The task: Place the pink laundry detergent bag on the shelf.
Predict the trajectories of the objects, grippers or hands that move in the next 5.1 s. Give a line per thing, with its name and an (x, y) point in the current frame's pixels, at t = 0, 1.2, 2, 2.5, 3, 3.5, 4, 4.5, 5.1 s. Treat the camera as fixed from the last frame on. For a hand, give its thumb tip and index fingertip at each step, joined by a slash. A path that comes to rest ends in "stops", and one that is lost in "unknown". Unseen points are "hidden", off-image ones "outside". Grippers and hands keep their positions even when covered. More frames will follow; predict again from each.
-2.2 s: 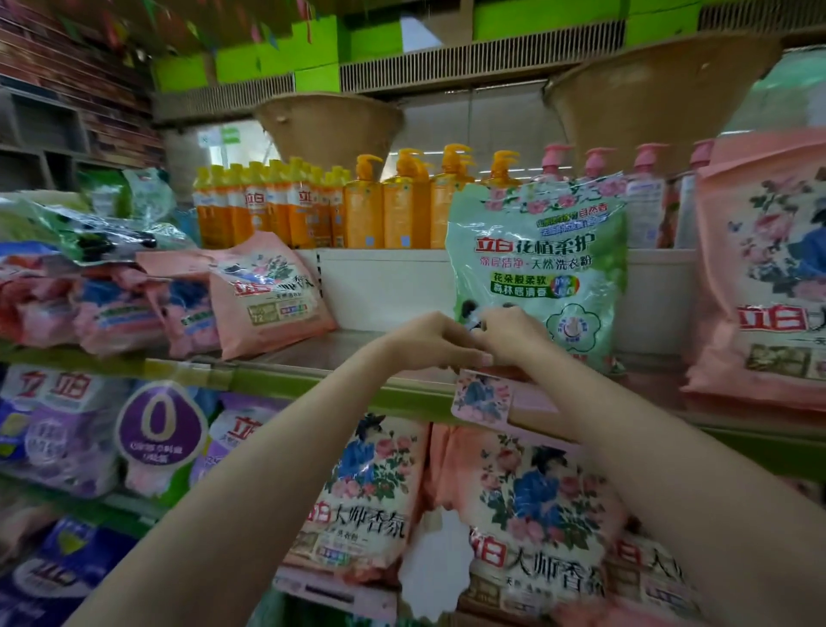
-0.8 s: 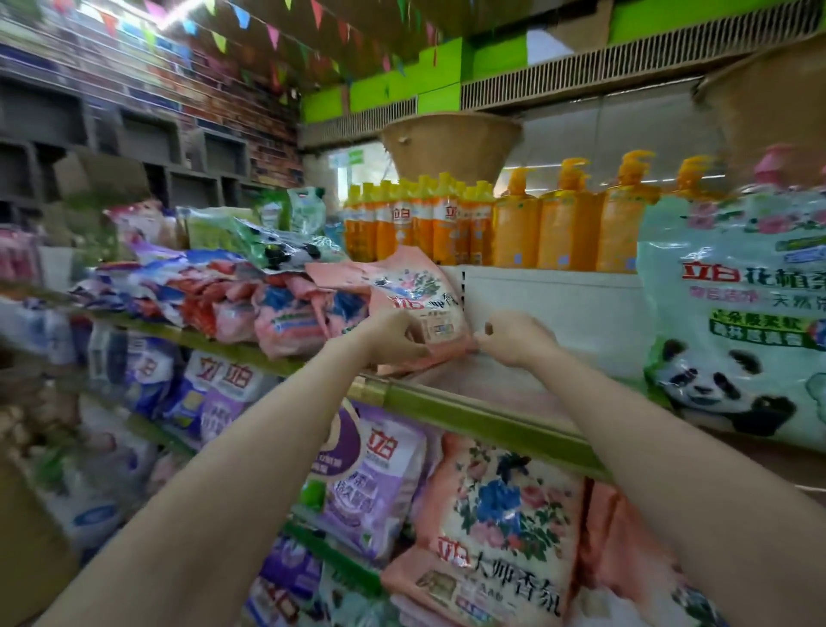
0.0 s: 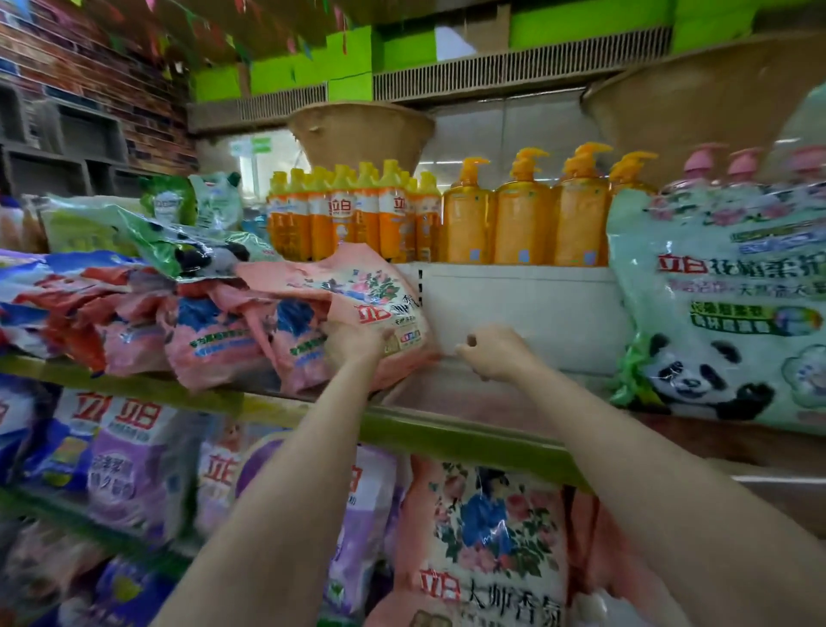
large peach-pink floral detergent bag: (369, 310) outside outside outside outside stops
green panda detergent bag: (183, 247) (183, 247) (183, 247) (183, 247) (183, 247) (183, 247) (183, 247) (183, 247) (211, 248)
left hand: (399, 322)/(352, 333) outside outside outside outside (618, 401)/(569, 371) (337, 384)/(308, 373) (210, 293)/(181, 316) (207, 237)/(165, 257)
right hand: (459, 343)/(477, 366) outside outside outside outside (765, 427)/(737, 368) (448, 378)/(456, 342) (296, 304)/(313, 280) (272, 280)/(294, 275)

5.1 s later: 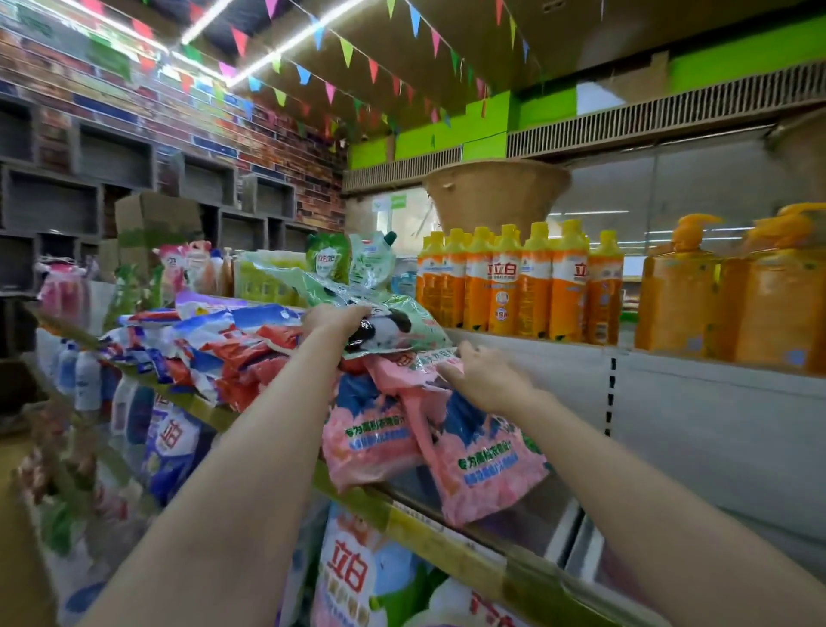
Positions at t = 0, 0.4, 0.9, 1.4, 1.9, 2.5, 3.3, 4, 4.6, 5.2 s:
green panda detergent bag: (374, 317) (384, 270) (569, 321) outside hidden hidden hidden hidden hidden hidden
pink spouted detergent pouch: (467, 437) (467, 437) (467, 437) (467, 437) (467, 437) (467, 437) (467, 437) (475, 418) (718, 415) (797, 425)
left hand: (373, 305)/(330, 322) (382, 299)/(350, 280) (510, 350)/(481, 334) outside outside outside (494, 450)/(449, 415) (487, 413)/(429, 421) (658, 428)/(599, 368) (721, 435)/(697, 416)
right hand: (437, 361)/(457, 353) (463, 329)/(497, 317) (631, 374)/(619, 384) outside unknown

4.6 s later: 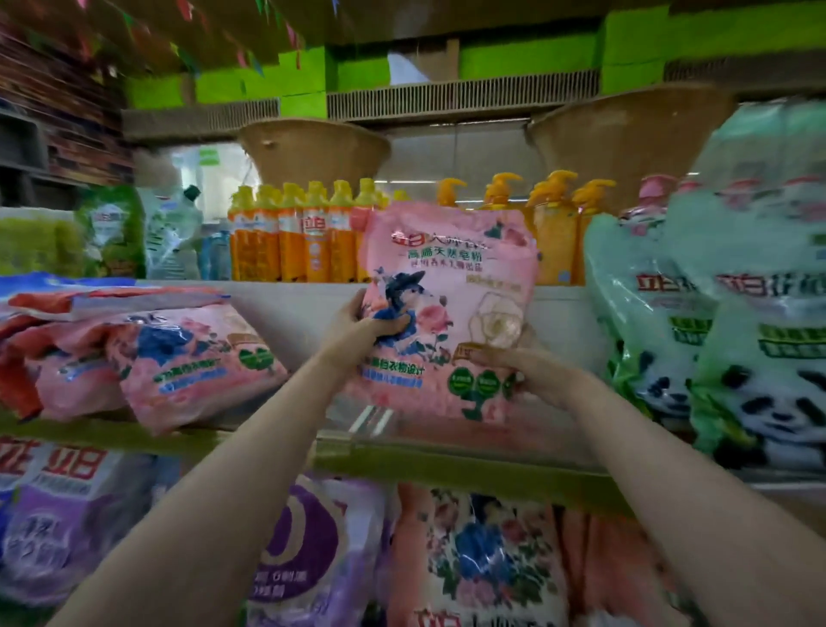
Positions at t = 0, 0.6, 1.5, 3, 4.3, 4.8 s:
pink spouted detergent pouch: (445, 310) (498, 315) (484, 307) (474, 308) stops
pink spouted detergent pouch: (194, 362) (194, 362) (194, 362) (157, 353) hidden (409, 269)
red, white and blue detergent bag: hidden hidden hidden (98, 291) (230, 365) (230, 365)
left hand: (408, 322)/(377, 290) (462, 331)/(450, 322) (439, 352)/(419, 355) (91, 295)/(27, 298) unknown
right hand: (468, 364)/(481, 340) (513, 354)/(536, 325) (506, 355)/(532, 353) (213, 327)/(233, 311) unknown

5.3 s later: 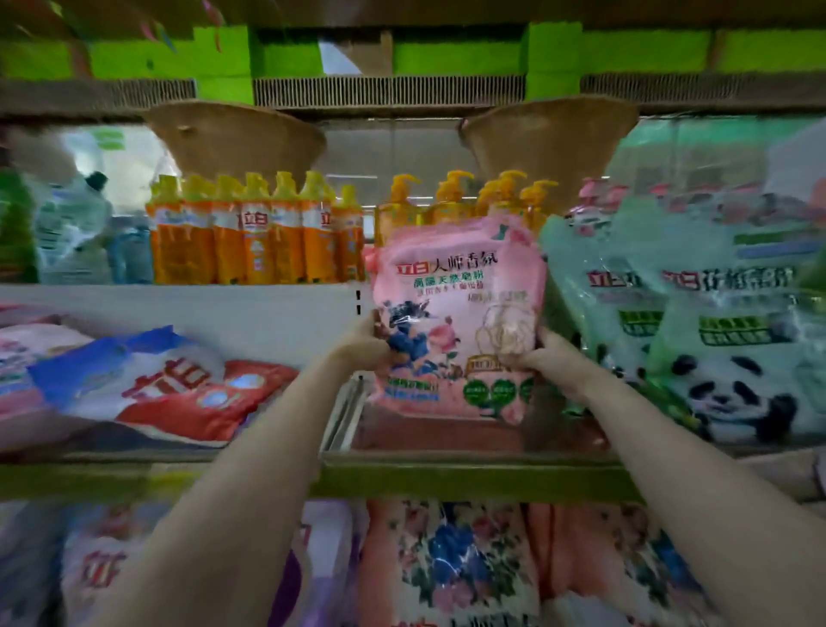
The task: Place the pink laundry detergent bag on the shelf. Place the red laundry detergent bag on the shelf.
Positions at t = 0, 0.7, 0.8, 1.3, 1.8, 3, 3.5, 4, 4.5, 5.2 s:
pink spouted detergent pouch: (458, 323) (454, 316) (451, 315) (439, 307) stops
pink spouted detergent pouch: (32, 381) (32, 381) (32, 381) (32, 381) (32, 381) (32, 381) (32, 381) (32, 381) (11, 389) (55, 357)
red, white and blue detergent bag: (168, 385) (168, 385) (168, 385) (168, 385) (166, 388) (282, 319) (275, 318) (275, 326) stops
left hand: (403, 358)/(404, 330) (425, 341)/(399, 312) (424, 343)/(398, 321) (297, 368)/(274, 354) (170, 399)/(120, 382) (238, 338)/(230, 336) (230, 341)/(235, 344) (102, 334)/(99, 333) outside outside
right hand: (491, 367)/(502, 340) (491, 363)/(492, 341) (492, 360)/(498, 348) (395, 366)/(416, 369) (249, 389)/(263, 366) (318, 310)/(326, 313) (337, 316)/(350, 319) (205, 372)/(221, 365) (102, 364)/(146, 361) (121, 321)/(143, 336)

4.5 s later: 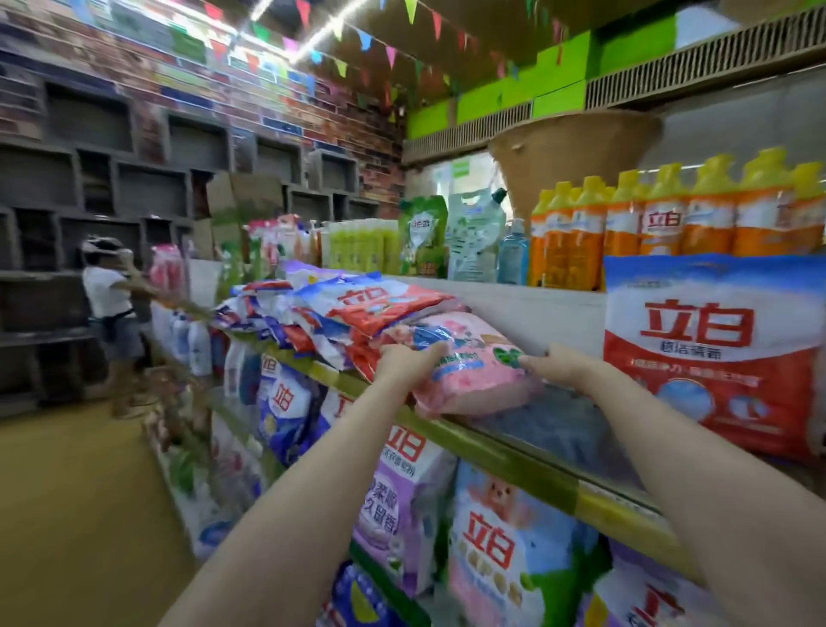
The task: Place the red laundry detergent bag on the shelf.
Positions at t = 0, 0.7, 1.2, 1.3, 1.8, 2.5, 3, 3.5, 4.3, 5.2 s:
pink spouted detergent pouch: (467, 365) (511, 348) (553, 313) (582, 315) (788, 221) outside outside outside outside outside
red, white and blue detergent bag: (374, 304) (374, 304) (374, 304) (374, 304) (374, 304) (374, 304) (374, 304) (374, 304) (374, 304) (442, 353)
left hand: (445, 342)/(392, 358) (466, 308)/(468, 338) (518, 234)/(514, 258) (548, 224)/(549, 251) (674, 307)/(728, 210) outside outside outside outside (433, 368)/(410, 347)
right hand: (516, 357)/(540, 360) (547, 322)/(559, 339) (649, 237)/(652, 267) (703, 245)/(708, 277) outside unknown

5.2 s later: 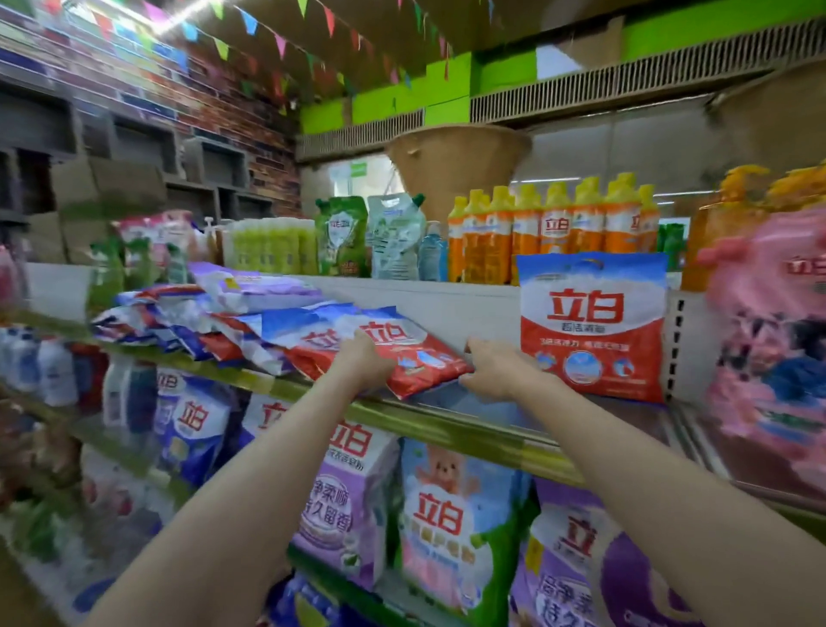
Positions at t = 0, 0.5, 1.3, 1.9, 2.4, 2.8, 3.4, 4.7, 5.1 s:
red, white and blue detergent bag: (394, 346) (412, 351) (570, 281) (587, 325) (595, 330) (595, 330) (595, 330) hidden hidden
red, white and blue detergent bag: (310, 343) (310, 343) (310, 343) (310, 343) (310, 343) (339, 349) (360, 320) (551, 327) (489, 321)
left hand: (388, 361)/(360, 344) (410, 346)/(407, 351) (506, 317)/(507, 301) (543, 361)/(532, 340) (377, 353)/(356, 326) (333, 362)/(292, 380) (345, 338)/(329, 325) (510, 352)/(505, 346) (367, 342)/(351, 327)
right hand: (463, 372)/(468, 350) (489, 348)/(502, 348) (609, 378)/(620, 350) (620, 370)/(632, 359) (465, 365)/(466, 346) (415, 372)/(416, 349) (455, 354)/(467, 343) (632, 358)/(638, 339) (448, 352)/(444, 337)

